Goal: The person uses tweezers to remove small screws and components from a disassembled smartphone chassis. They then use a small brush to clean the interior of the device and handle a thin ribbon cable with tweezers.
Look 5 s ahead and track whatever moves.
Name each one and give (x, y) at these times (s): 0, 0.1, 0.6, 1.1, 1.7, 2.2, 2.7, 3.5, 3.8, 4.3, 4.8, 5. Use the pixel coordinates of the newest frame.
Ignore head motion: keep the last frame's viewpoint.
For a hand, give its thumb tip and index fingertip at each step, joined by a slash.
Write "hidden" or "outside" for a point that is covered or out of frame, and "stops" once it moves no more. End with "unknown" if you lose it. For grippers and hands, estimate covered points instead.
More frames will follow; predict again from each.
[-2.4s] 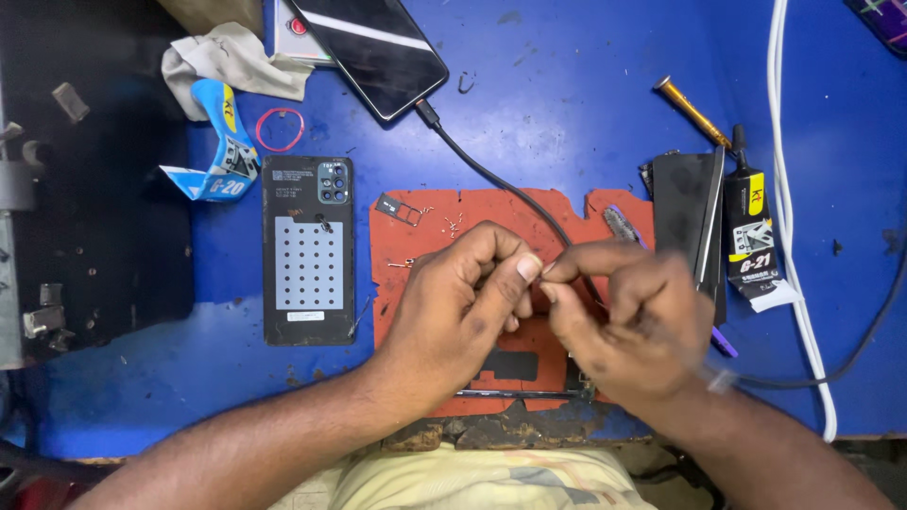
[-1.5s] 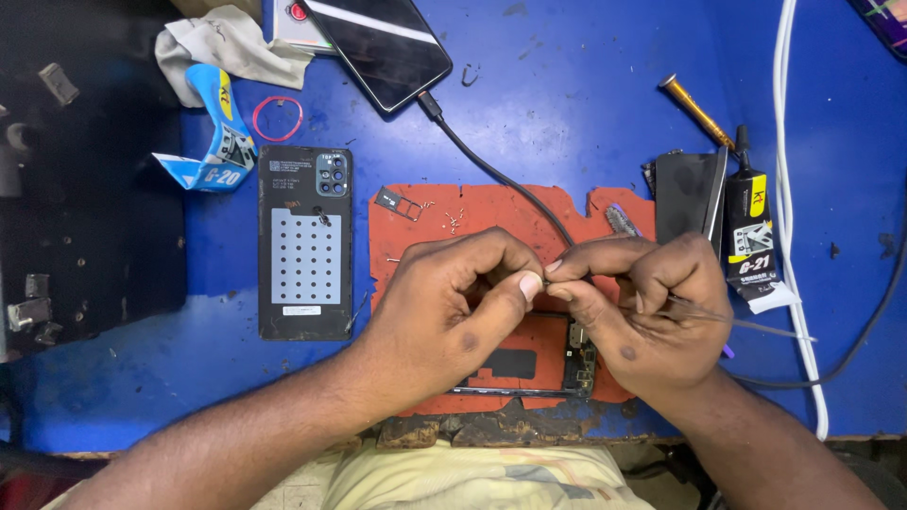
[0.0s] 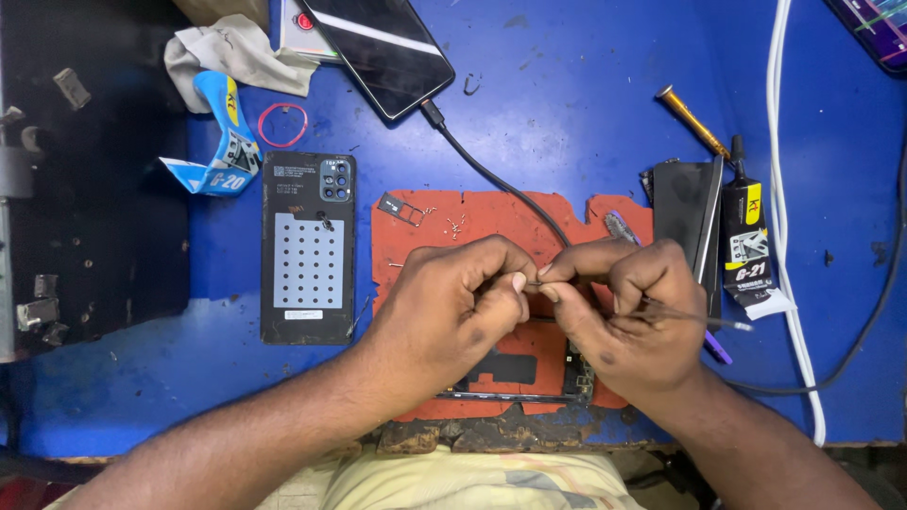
metal tweezers: (666, 315) (666, 314) (700, 260) (735, 244) (707, 250) (671, 258) (658, 263) (727, 286) (698, 280) (651, 290) (609, 342) (567, 356)
tiny black plastic piece: (534, 283) (534, 285) hidden hidden hidden hidden hidden hidden hidden (498, 259) stops
left hand: (516, 288)/(523, 285) (516, 289)/(523, 286) (494, 257)/(508, 259) (501, 301)/(515, 291) (459, 259)/(489, 245) (421, 248)/(464, 248) (462, 238)/(479, 232) (479, 286)/(509, 245) (482, 279)/(523, 254) (429, 232)/(473, 216) (413, 341)/(380, 307) (452, 400)/(427, 329)
right hand: (558, 284)/(618, 287) (557, 286)/(616, 288) (607, 252)/(648, 260) (682, 234)/(670, 264) (662, 239)/(654, 262) (610, 244)/(628, 262) (592, 250)/(614, 260) (783, 269)/(713, 286) (753, 291)/(676, 271) (594, 275)/(602, 283) (547, 325)/(539, 321) (518, 344)/(514, 340)

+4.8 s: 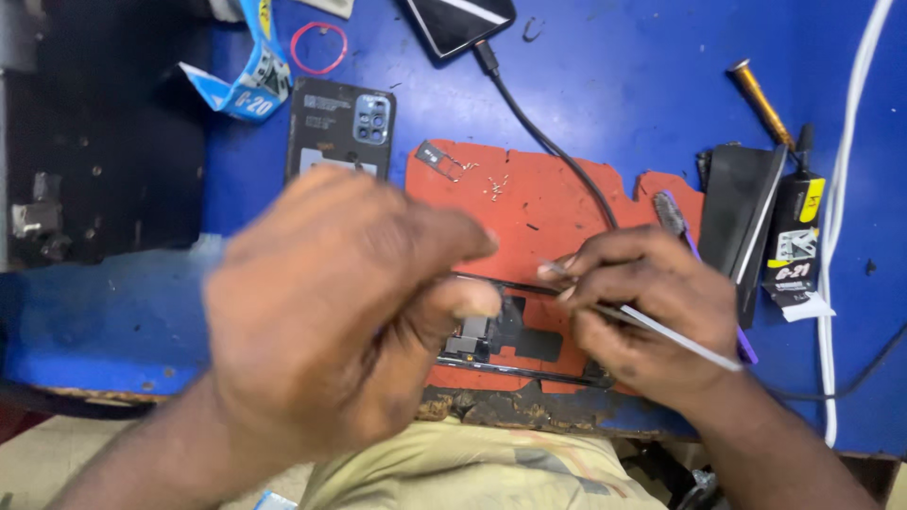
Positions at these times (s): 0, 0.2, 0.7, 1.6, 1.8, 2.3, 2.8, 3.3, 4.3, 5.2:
metal tweezers: (645, 320) (596, 332) (593, 328) (579, 326) (582, 323) (591, 323) (598, 323) (639, 312) (752, 248) (639, 241)
thin orange ribbon cable: (453, 227) (453, 227) (453, 227) (453, 227) (453, 227) (453, 227) (453, 227) (453, 227) (453, 227) (555, 249)
left hand: (491, 290)/(454, 249) (485, 365)/(469, 288) (477, 386)/(474, 288) (479, 385)/(472, 278) (480, 384)/(471, 279) (479, 383)/(470, 277) (481, 379)/(472, 278) (484, 387)/(475, 287) (367, 262)/(369, 241) (507, 267)/(494, 250)
right hand: (577, 300)/(573, 294) (542, 316)/(543, 311) (532, 309)/(537, 300) (525, 310)/(526, 303) (528, 312)/(530, 301) (533, 311)/(535, 303) (539, 310)/(546, 303) (580, 289)/(585, 289) (693, 267)/(674, 247) (579, 259)/(584, 229)

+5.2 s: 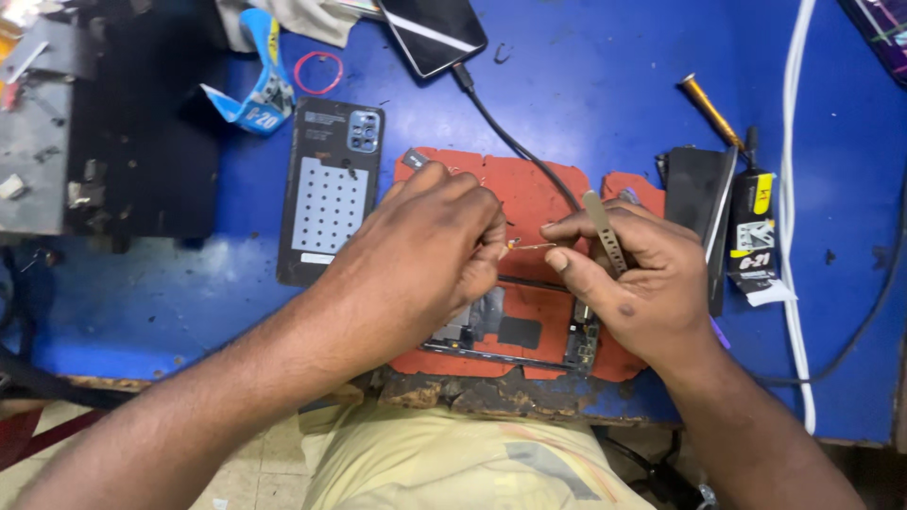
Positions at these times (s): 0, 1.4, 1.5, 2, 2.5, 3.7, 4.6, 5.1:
thin orange ribbon cable: (527, 246) (547, 242) (547, 244) (549, 245) (550, 245) (556, 245) (542, 240) (539, 236)
left hand: (487, 265)/(474, 250) (521, 255)/(503, 256) (526, 256)/(505, 257) (527, 257)/(506, 257) (526, 258)/(507, 259) (536, 256)/(523, 256) (516, 254)/(521, 253) (502, 249)/(505, 247)
right hand: (555, 258)/(558, 231) (565, 253)/(567, 248) (564, 253)/(567, 251) (566, 256)/(570, 254) (567, 256)/(571, 254) (560, 259)/(565, 255) (556, 252)/(558, 242) (560, 249)/(565, 237)

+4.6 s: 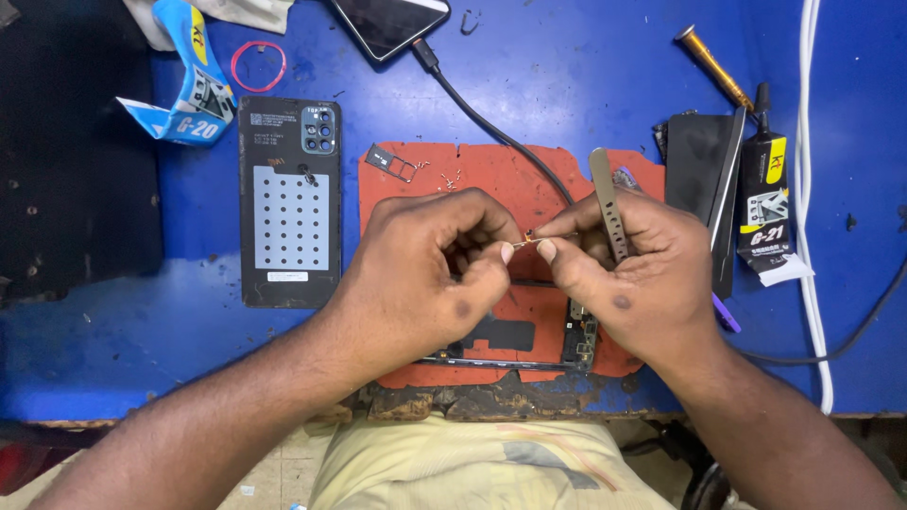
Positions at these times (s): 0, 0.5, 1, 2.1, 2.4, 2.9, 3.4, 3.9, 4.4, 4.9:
metal tweezers: (611, 214) (618, 224) (615, 222) (611, 225) (613, 249) (611, 251) (640, 226) (641, 214) (640, 274) (625, 273)
thin orange ribbon cable: (526, 241) (522, 236) (522, 235) (519, 237) (525, 243) (520, 244) (530, 227) (537, 224) (553, 262) (547, 264)
left hand: (500, 255)/(505, 252) (485, 249)/(488, 246) (487, 248)/(487, 244) (488, 245)/(485, 245) (496, 244)/(499, 241) (493, 242)/(489, 244) (492, 229)/(491, 226) (502, 228)/(490, 219) (501, 279)/(514, 246) (505, 275)/(521, 248)
right hand: (547, 246)/(550, 234) (551, 244)/(556, 229) (549, 245)/(555, 234) (546, 246)/(555, 232) (551, 254)/(557, 234) (548, 251)/(556, 234) (561, 230)/(577, 217) (567, 238)/(585, 216) (551, 271)/(597, 253) (553, 261)/(584, 253)

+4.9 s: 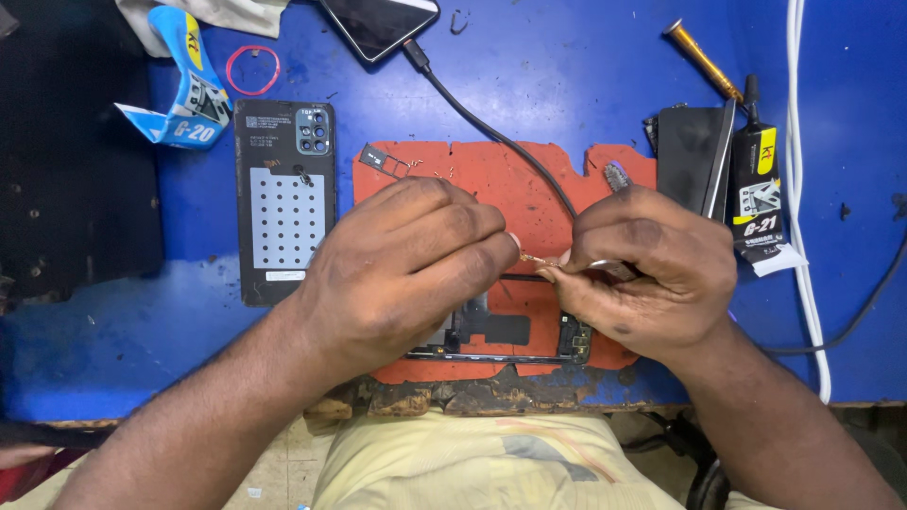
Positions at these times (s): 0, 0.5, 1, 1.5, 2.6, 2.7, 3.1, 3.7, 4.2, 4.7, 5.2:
metal tweezers: (618, 268) (620, 265) (621, 264) (642, 228) (610, 208) (603, 211) (585, 213) (617, 197) (630, 231) (633, 237) (594, 298)
thin orange ribbon cable: (536, 259) (535, 259) (535, 258) (516, 230) (388, 211) stops
tiny black plastic piece: hidden hidden hidden hidden (483, 211) (483, 211) (483, 211) (509, 240) (508, 238) (501, 238) hidden
left hand: (495, 271)/(508, 244) (491, 266)/(504, 244) (493, 264)/(507, 242) (479, 226)/(481, 214) (306, 198)/(329, 174) (300, 194)/(321, 180) (426, 153)/(396, 157) (495, 252)/(492, 240) (490, 246)/(484, 233) (487, 248)/(482, 225) (480, 350)/(472, 286)
right hand: (546, 258)/(576, 248) (551, 260)/(576, 247) (554, 259)/(575, 245) (574, 236)/(600, 231) (555, 218)/(580, 205) (558, 220)/(572, 203) (551, 219)/(555, 207) (573, 214)/(605, 199) (574, 238)/(610, 223) (570, 239)/(611, 218) (553, 294)/(576, 284)

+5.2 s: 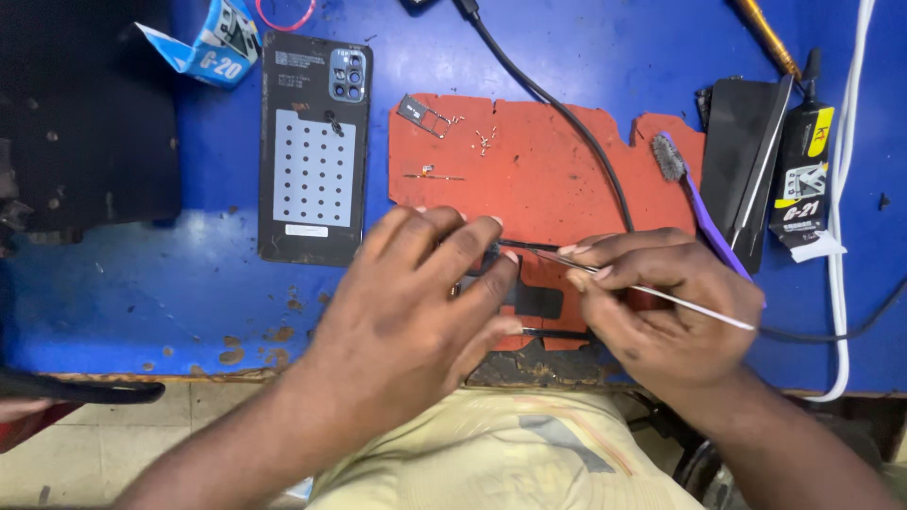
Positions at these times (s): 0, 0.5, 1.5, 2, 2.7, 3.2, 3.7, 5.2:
metal tweezers: (628, 285) (607, 280) (609, 280) (606, 284) (612, 280) (694, 264) (759, 252) (634, 231)
black phone chassis frame: (527, 290) (526, 290) (526, 289) (526, 290) (525, 283) (525, 288) (542, 278) (522, 283)
left hand: (512, 330)/(510, 263) (513, 336)/(505, 257) (513, 336)/(507, 254) (512, 338)/(507, 254) (494, 343)/(501, 246) (491, 345)/(487, 242) (512, 347)/(473, 209) (493, 352)/(474, 232)
right hand: (583, 278)/(612, 269) (570, 267)/(591, 266) (567, 269)/(597, 266) (565, 271)/(593, 266) (569, 269)/(591, 265) (639, 244)/(684, 252) (697, 221)/(757, 241) (584, 238)/(598, 226)

